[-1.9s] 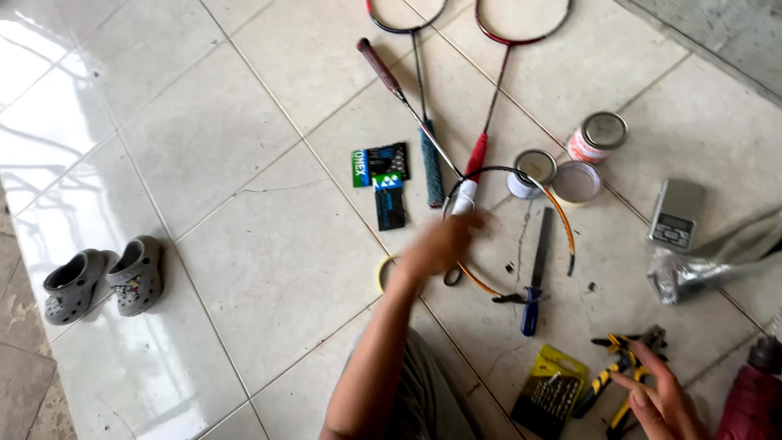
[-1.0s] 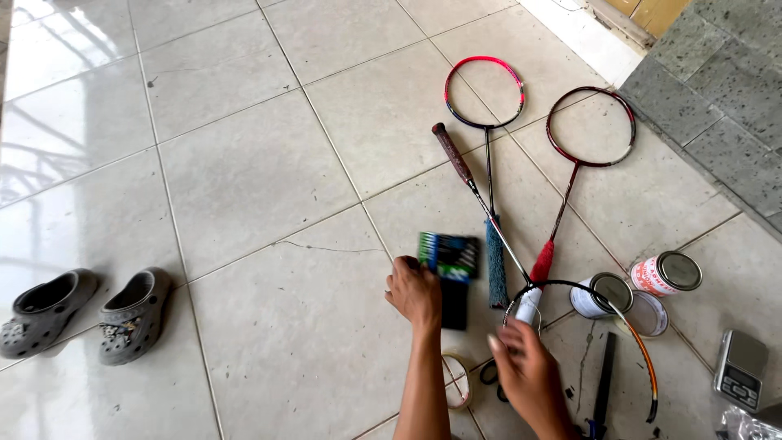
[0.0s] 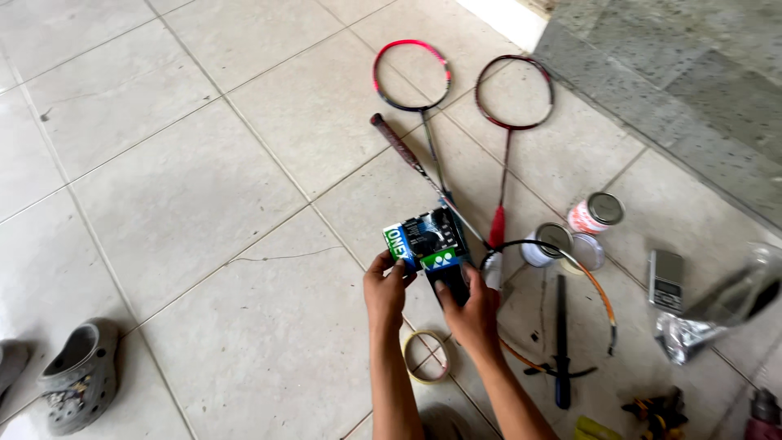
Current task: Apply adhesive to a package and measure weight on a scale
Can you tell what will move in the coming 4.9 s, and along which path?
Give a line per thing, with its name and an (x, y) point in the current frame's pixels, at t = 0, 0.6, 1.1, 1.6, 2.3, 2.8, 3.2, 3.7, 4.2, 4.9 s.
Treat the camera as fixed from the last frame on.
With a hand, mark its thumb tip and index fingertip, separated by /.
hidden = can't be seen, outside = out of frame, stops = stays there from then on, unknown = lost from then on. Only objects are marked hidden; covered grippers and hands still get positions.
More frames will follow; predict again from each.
wide Yonex packet: (418, 237) (666, 320) (696, 347) (709, 390) outside (536, 430) outside outside outside (606, 439)
narrow Yonex packet: (447, 276) (696, 398) outside outside outside outside (629, 384) (622, 376) stops
yellow drill bit case: (599, 430) (599, 430) (599, 430) (599, 430) (599, 430) (494, 405) (475, 424) stops
left hand: (403, 261)/(400, 249) (624, 337)/(617, 318) (643, 354)/(647, 343) (643, 388)/(657, 379) outside (492, 425)/(494, 423) outside/(529, 438) outside outside/(589, 433) outside
right hand: (438, 286)/(463, 266) (703, 391)/(698, 392) outside outside outside outside (659, 415)/(658, 413) outside outside outside

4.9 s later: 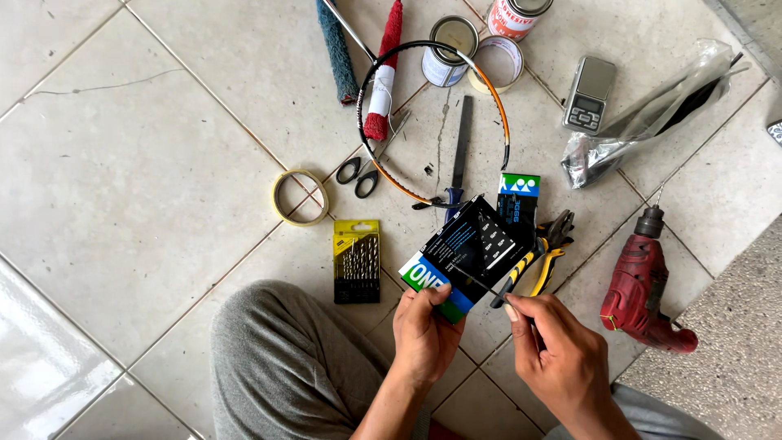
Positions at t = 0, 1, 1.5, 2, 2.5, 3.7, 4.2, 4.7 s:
wide Yonex packet: (462, 258) (474, 265) (474, 266) (478, 274) (477, 275) (471, 262) (469, 264) (461, 256)
thin screwdriver: (501, 296) (507, 297) (516, 306) (531, 285) (522, 291) (504, 293) (504, 298) (515, 302)
left hand: (447, 288)/(437, 289) (453, 294)/(451, 293) (450, 291)/(454, 276) (452, 299)/(441, 297) (449, 296)/(439, 295) (450, 288)/(438, 292) (447, 289)/(440, 289) (442, 284)/(431, 284)
right hand: (514, 309)/(511, 298) (520, 309)/(507, 336) (535, 317)/(513, 325) (552, 296)/(540, 284) (552, 301)/(531, 291) (527, 300)/(515, 293) (519, 312)/(509, 298) (542, 324)/(529, 305)

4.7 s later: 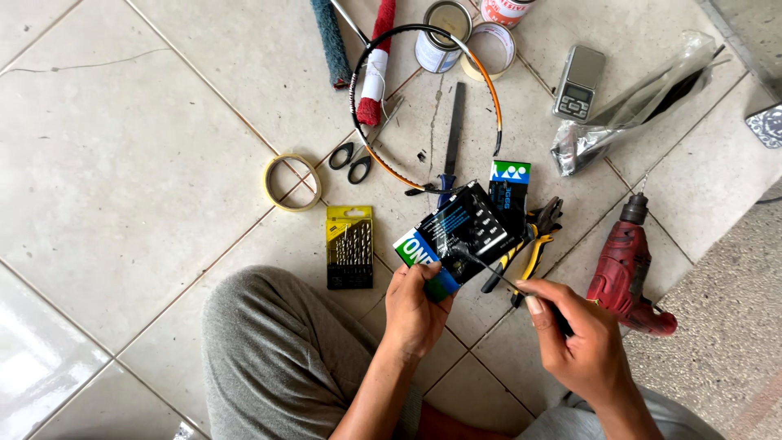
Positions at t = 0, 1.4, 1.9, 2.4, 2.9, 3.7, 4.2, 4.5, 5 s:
wide Yonex packet: (455, 241) (464, 255) (462, 249) (463, 250) (466, 259) (446, 240) (451, 241) (448, 243) (445, 243)
thin screwdriver: (508, 282) (498, 290) (500, 289) (516, 288) (519, 283) (517, 295) (471, 288) (464, 282) (467, 274)
left hand: (435, 269)/(424, 268) (443, 281)/(443, 276) (439, 271)/(437, 261) (441, 273)/(436, 241) (445, 277)/(444, 242) (424, 264)/(420, 255) (437, 268)/(438, 268) (435, 273)/(436, 276) (434, 275)/(439, 262)
right hand: (533, 303)/(521, 286) (504, 292)/(500, 322) (513, 296)/(503, 309) (529, 292)/(544, 299) (529, 289)/(550, 299) (533, 289)/(538, 318) (479, 303)/(491, 310) (469, 296)/(481, 309) (471, 286)/(470, 308)

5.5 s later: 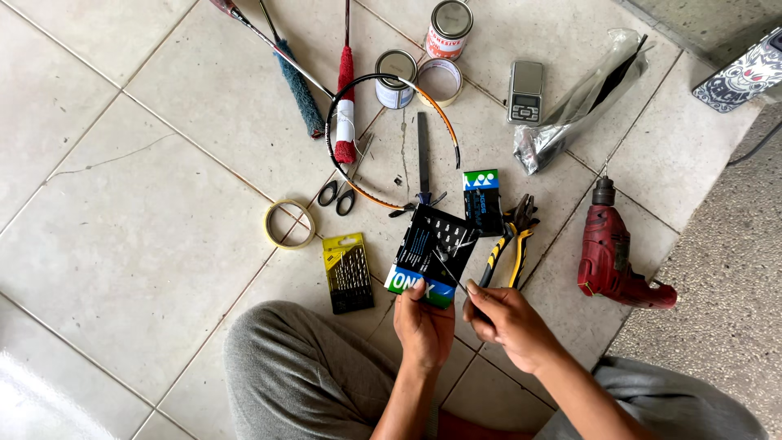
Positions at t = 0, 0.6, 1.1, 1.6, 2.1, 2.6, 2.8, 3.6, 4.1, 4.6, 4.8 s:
wide Yonex packet: (433, 254) (442, 257) (445, 261) (445, 259) (444, 260) (443, 266) (460, 263) (497, 267) stops
thin screwdriver: (462, 286) (503, 268) (496, 274) (495, 271) (506, 271) (611, 212) (534, 237) (548, 163) (586, 168) (603, 120) (598, 120)
silver pocket scale: (527, 92) (527, 92) (527, 92) (527, 92) (527, 92) (527, 92) (527, 92) (527, 92) (527, 92) (523, 58) (518, 60)
yellow and black pliers: (512, 237) (512, 237) (512, 237) (512, 237) (512, 237) (512, 237) (512, 237) (528, 152) (529, 161) (527, 169) (527, 169)
left hand: (422, 283)/(422, 270) (423, 279)/(418, 278) (426, 282)/(425, 285) (427, 281)/(423, 289) (422, 278)/(417, 256) (415, 270)/(403, 254) (422, 265)/(406, 240) (485, 227)/(495, 258) (538, 170)/(529, 136) (520, 63)/(492, 65) (532, 80)/(499, 71)
right hand: (466, 291)/(466, 321) (509, 279)/(511, 269) (507, 283)/(508, 283) (507, 273)/(507, 274) (516, 269)/(520, 279) (602, 223)/(611, 217) (516, 235)/(540, 248) (534, 178)/(539, 175) (563, 168)/(558, 178) (592, 123)/(571, 122) (588, 126)/(565, 124)

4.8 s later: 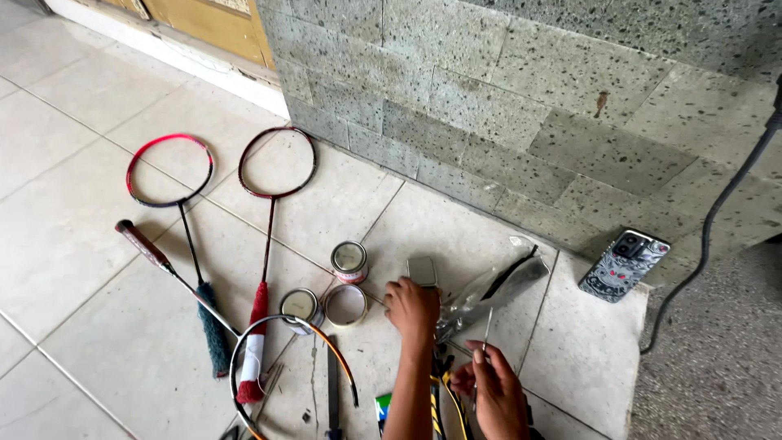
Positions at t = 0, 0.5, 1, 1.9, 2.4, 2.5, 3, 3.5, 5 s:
thin screwdriver: (484, 348) (519, 368) outside (508, 438) outside outside outside outside outside
silver pocket scale: (423, 276) (407, 327) outside outside outside stops
left hand: (437, 292)/(408, 286) (404, 338)/(411, 332) outside outside outside outside outside/(335, 439) outside outside
right hand: (479, 352)/(464, 345) (511, 373)/(487, 367) outside outside outside outside outside outside outside

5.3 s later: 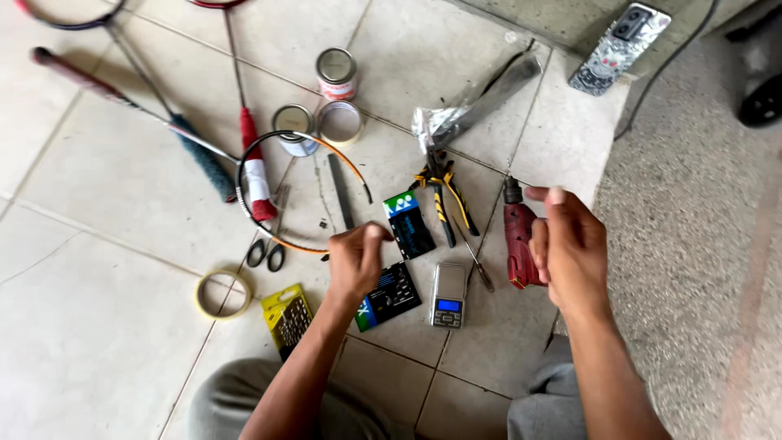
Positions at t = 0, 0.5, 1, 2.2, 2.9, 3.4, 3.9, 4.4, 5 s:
wide Yonex packet: (386, 297) (386, 297) (386, 297) (415, 282) (429, 259) stops
left hand: (381, 227)/(397, 242) (449, 287)/(435, 252) (443, 326)/(466, 255) (380, 288)/(382, 257) (399, 262)/(395, 234) (395, 263)/(386, 241) (400, 248)/(405, 286) (399, 247)/(392, 278) (399, 256)/(391, 272)
right hand: (560, 191)/(528, 193) (539, 180)/(503, 197) (540, 173)/(522, 189) (459, 261)/(440, 236) (461, 260)/(462, 238) (468, 259)/(472, 240) (471, 274)/(469, 269) (450, 303)/(467, 310) (455, 303)/(476, 315)

